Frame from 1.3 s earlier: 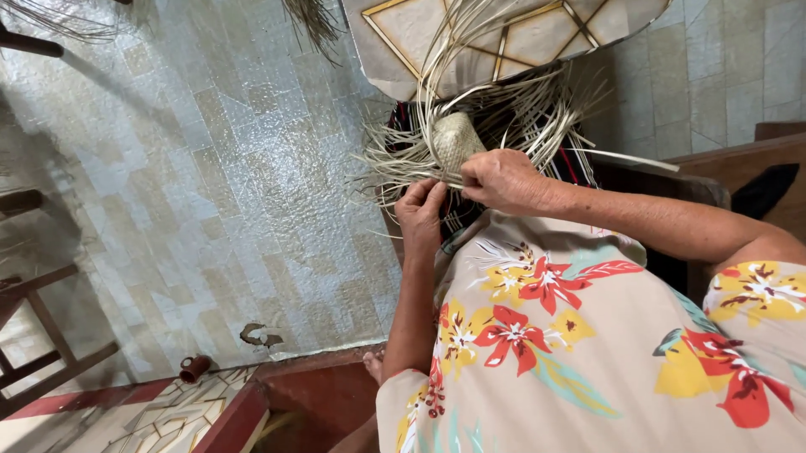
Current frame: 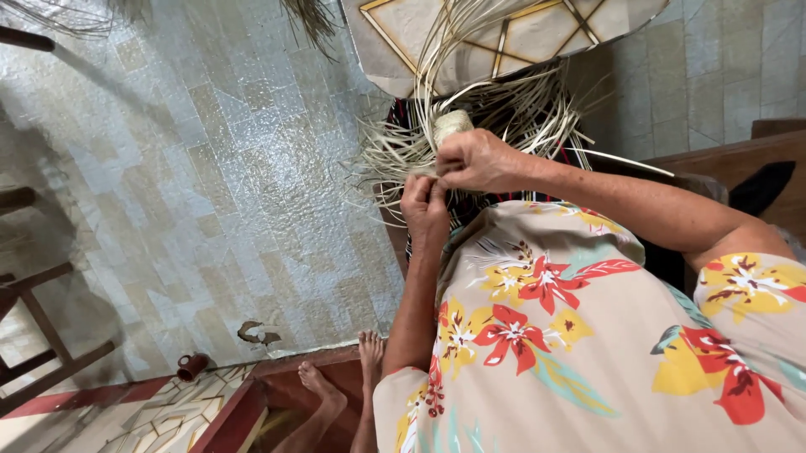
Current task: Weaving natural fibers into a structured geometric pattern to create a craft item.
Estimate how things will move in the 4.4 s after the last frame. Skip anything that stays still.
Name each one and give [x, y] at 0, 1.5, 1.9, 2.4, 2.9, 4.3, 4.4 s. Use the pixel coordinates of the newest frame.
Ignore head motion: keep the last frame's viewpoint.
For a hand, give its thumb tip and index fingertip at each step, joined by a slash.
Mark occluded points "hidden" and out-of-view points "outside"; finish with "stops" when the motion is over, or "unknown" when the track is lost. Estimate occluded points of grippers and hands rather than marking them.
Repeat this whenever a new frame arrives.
left hand: [441, 175]/[445, 183] [447, 166]/[450, 177] [437, 163]/[443, 184] [443, 166]/[449, 168] [449, 164]/[453, 175] [443, 161]/[445, 182] [444, 158]/[454, 178]
right hand: [446, 183]/[443, 174] [437, 162]/[440, 159] [460, 180]/[462, 175] [468, 176]/[477, 165] [464, 178]/[477, 171] [474, 172]/[466, 165] [477, 173]/[472, 167]

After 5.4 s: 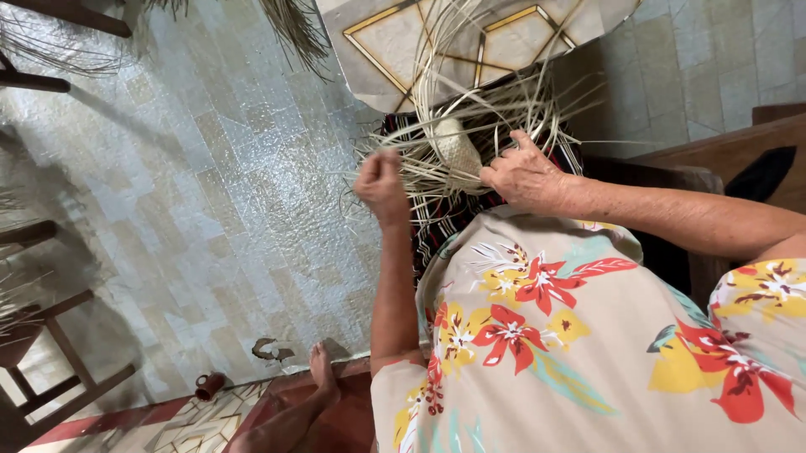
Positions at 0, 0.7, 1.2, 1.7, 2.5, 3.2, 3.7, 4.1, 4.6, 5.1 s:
partly woven straw craft with loose fiber strands: [456, 151] [448, 150] [434, 139] [449, 147] [440, 145] [435, 136] [433, 136] [439, 132] [445, 141] [437, 139]
left hand: [394, 148]/[400, 161] [437, 173]/[434, 181] [432, 169]/[422, 177] [429, 164]/[430, 176] [427, 181]/[423, 182] [426, 181]/[428, 178] [426, 174]/[433, 176] [431, 170]/[435, 171] [439, 178]/[438, 172] [434, 171]/[438, 179]
right hand: [490, 180]/[493, 176] [481, 192]/[486, 187] [430, 174]/[423, 169] [418, 265]/[415, 263] [452, 181]/[466, 172] [420, 181]/[423, 174] [419, 178]/[418, 172] [433, 171]/[430, 168] [451, 179]/[457, 177] [420, 178]/[405, 176]

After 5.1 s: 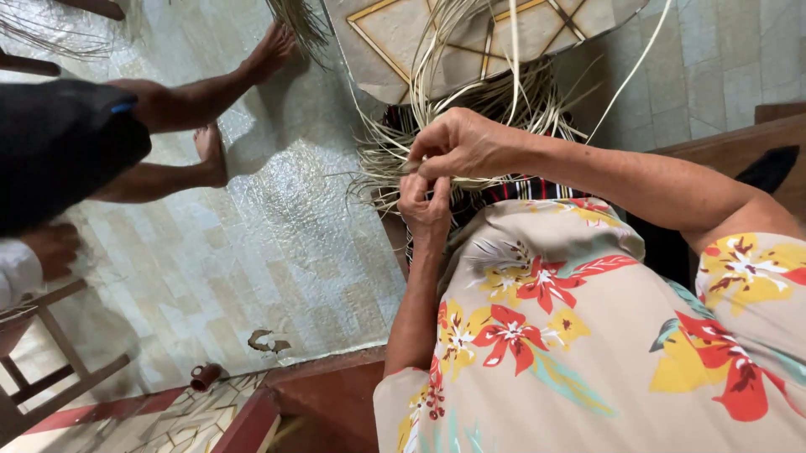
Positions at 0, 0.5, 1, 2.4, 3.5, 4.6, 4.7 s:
left hand: [439, 168]/[442, 177] [435, 166]/[445, 178] [443, 169]/[449, 175] [443, 161]/[451, 168] [436, 164]/[445, 174] [442, 167]/[445, 168] [439, 164]/[445, 161]
right hand: [425, 176]/[409, 173] [449, 188]/[451, 183] [459, 177]/[474, 172] [448, 177]/[467, 169] [446, 159]/[447, 153] [435, 163]/[430, 154] [455, 171]/[449, 167]

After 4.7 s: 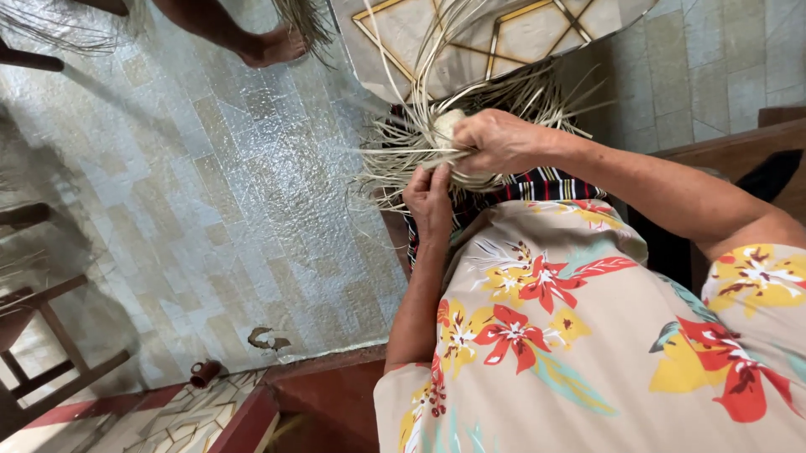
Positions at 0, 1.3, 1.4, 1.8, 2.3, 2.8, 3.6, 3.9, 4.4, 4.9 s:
left hand: [443, 163]/[449, 160] [326, 164]/[335, 179] [377, 169]/[377, 187] [444, 163]/[441, 183] [433, 160]/[428, 169] [426, 164]/[434, 185] [420, 168]/[416, 169] [437, 182]/[436, 179] stops
right hand: [459, 170]/[453, 166] [506, 171]/[506, 173] [492, 164]/[510, 177] [482, 185]/[507, 188] [432, 166]/[424, 160] [422, 204]/[423, 199] [449, 174]/[460, 159] [457, 177]/[465, 164] [462, 190]/[474, 185] [446, 182]/[434, 189]

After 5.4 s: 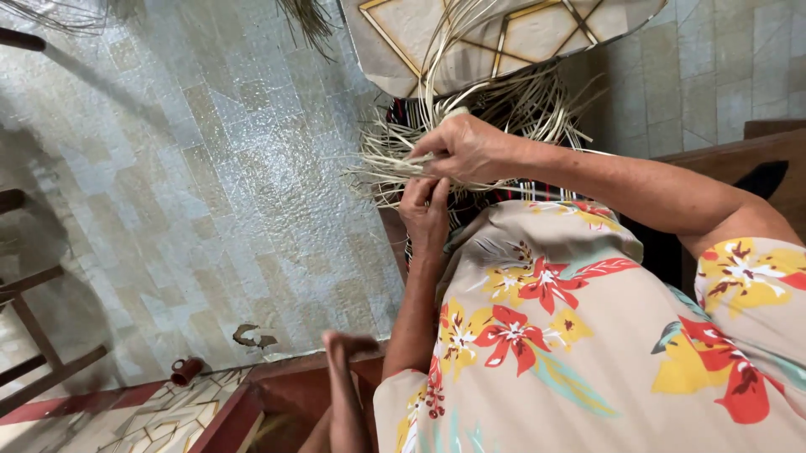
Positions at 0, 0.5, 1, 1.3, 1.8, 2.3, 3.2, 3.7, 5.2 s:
left hand: [439, 173]/[446, 174] [448, 175]/[446, 185] [449, 172]/[451, 188] [446, 170]/[451, 180] [447, 169]/[451, 176] [447, 171]/[448, 171] [451, 166]/[454, 170] [441, 170]/[448, 169] [452, 160]/[458, 167]
right hand: [427, 167]/[410, 163] [440, 210]/[441, 204] [470, 177]/[478, 174] [467, 180]/[467, 179] [428, 169]/[410, 166] [458, 193]/[460, 184] [474, 178]/[468, 181] [441, 158]/[447, 165] [458, 158]/[445, 148]

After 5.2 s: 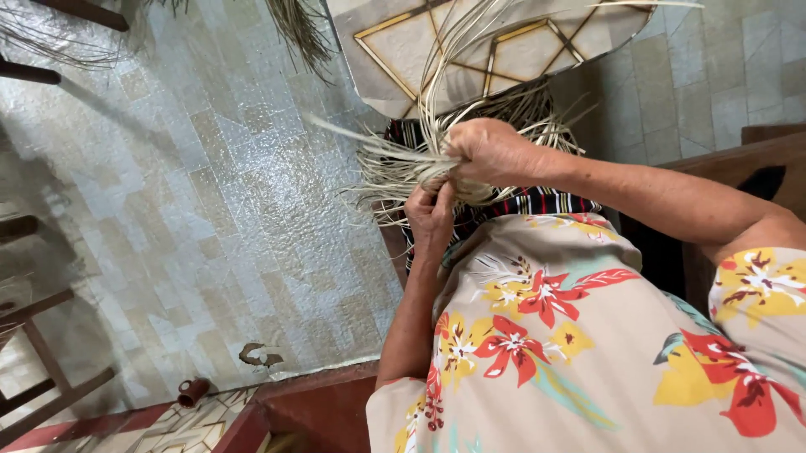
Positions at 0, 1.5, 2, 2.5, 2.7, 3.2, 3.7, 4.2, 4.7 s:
partly woven straw craft with loose fiber strands: [453, 151] [466, 158] [457, 156] [457, 154] [457, 154] [457, 152] [467, 158] [465, 164] [533, 167]
left hand: [446, 176]/[452, 182] [373, 154]/[381, 164] [438, 183]/[435, 186] [435, 186]/[433, 195] [430, 188]/[432, 195] [452, 191]/[447, 197] [454, 190]/[451, 194] [441, 217]/[462, 211] [440, 82]/[393, 47]
right hand: [451, 174]/[438, 164] [498, 186]/[501, 184] [480, 189]/[487, 190] [453, 202]/[458, 210] [446, 213]/[452, 209] [459, 193]/[469, 189] [512, 115]/[526, 63] [489, 208]/[488, 179] [558, 230]/[546, 192]

